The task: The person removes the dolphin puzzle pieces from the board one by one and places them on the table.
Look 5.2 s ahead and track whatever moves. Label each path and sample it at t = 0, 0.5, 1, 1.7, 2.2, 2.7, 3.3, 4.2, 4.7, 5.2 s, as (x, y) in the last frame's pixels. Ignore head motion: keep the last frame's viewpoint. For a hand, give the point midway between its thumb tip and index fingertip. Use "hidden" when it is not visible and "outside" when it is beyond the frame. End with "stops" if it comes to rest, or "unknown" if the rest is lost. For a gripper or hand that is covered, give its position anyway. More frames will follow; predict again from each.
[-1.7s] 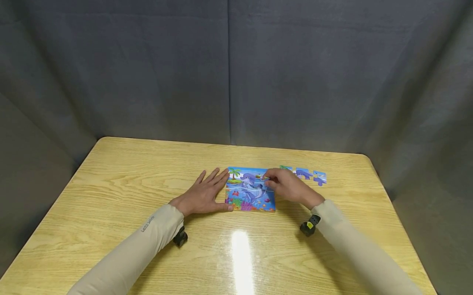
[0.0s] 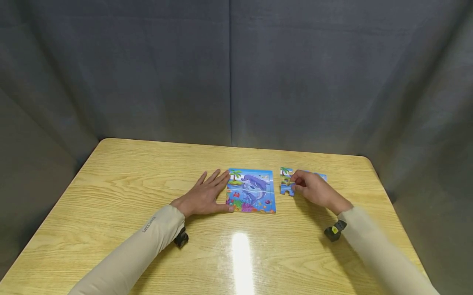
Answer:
dolphin belly puzzle piece: (251, 192) (251, 192) (251, 192) (251, 192) (251, 192) (250, 191) (250, 189) (252, 189) (259, 188) (276, 188)
right hand: (289, 183) (287, 184) (284, 182) (264, 184) (252, 188) (253, 188) (253, 188) (255, 182) (264, 179) (278, 179)

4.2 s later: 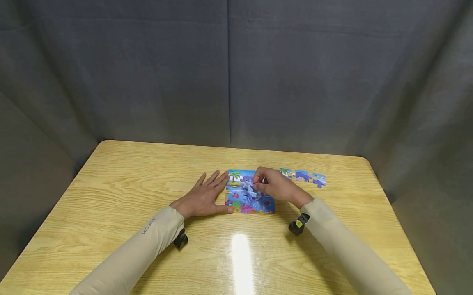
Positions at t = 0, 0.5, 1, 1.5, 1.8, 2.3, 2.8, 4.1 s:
dolphin belly puzzle piece: (251, 190) (258, 189) (275, 188) (290, 189) (297, 191) (304, 194) (306, 194) (305, 200)
right hand: (254, 183) (263, 180) (277, 180) (293, 180) (300, 183) (307, 185) (306, 186) (289, 185)

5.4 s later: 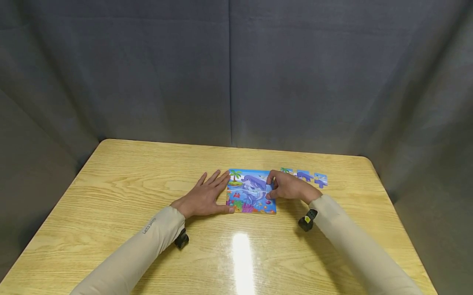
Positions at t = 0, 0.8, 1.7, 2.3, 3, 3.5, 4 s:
light blue dolphin and sea puzzle piece: (267, 191) (267, 191) (266, 192) (286, 184) (310, 188) (323, 192) (325, 197)
right hand: (266, 189) (266, 193) (267, 192) (287, 184) (308, 185) (321, 187) (324, 192)

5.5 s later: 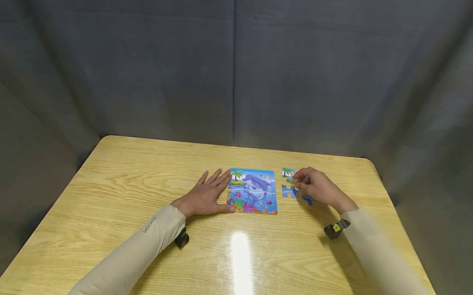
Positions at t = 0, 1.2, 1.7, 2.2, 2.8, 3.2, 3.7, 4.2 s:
green coral and red fish puzzle piece: (236, 203) (236, 203) (235, 200) (237, 199) (242, 196) (254, 195) (269, 194) (285, 196)
right hand: (293, 180) (242, 200) (241, 198) (241, 194) (245, 190) (257, 190) (271, 190) (287, 192)

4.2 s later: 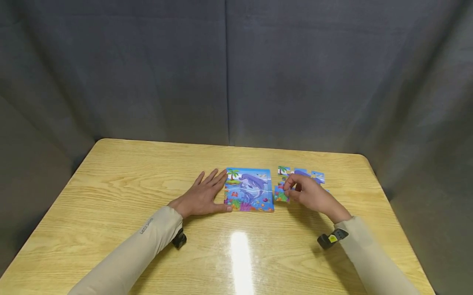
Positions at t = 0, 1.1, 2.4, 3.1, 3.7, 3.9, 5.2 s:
green coral and red fish puzzle piece: (282, 193) (289, 200) (286, 203) stops
right hand: (284, 190) (290, 195) (288, 198) (274, 195) (253, 196) stops

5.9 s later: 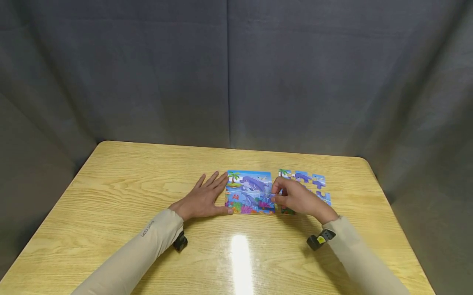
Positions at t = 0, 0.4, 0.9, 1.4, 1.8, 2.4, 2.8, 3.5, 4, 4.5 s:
pink coral puzzle piece: (265, 202) (277, 202) (291, 203) (300, 205) (306, 207) (307, 210) (308, 210) hidden hidden hidden
right hand: (272, 195) (284, 196) (296, 197) (304, 199) (309, 202) (309, 204) (309, 204) (281, 197) (265, 201) (265, 203)

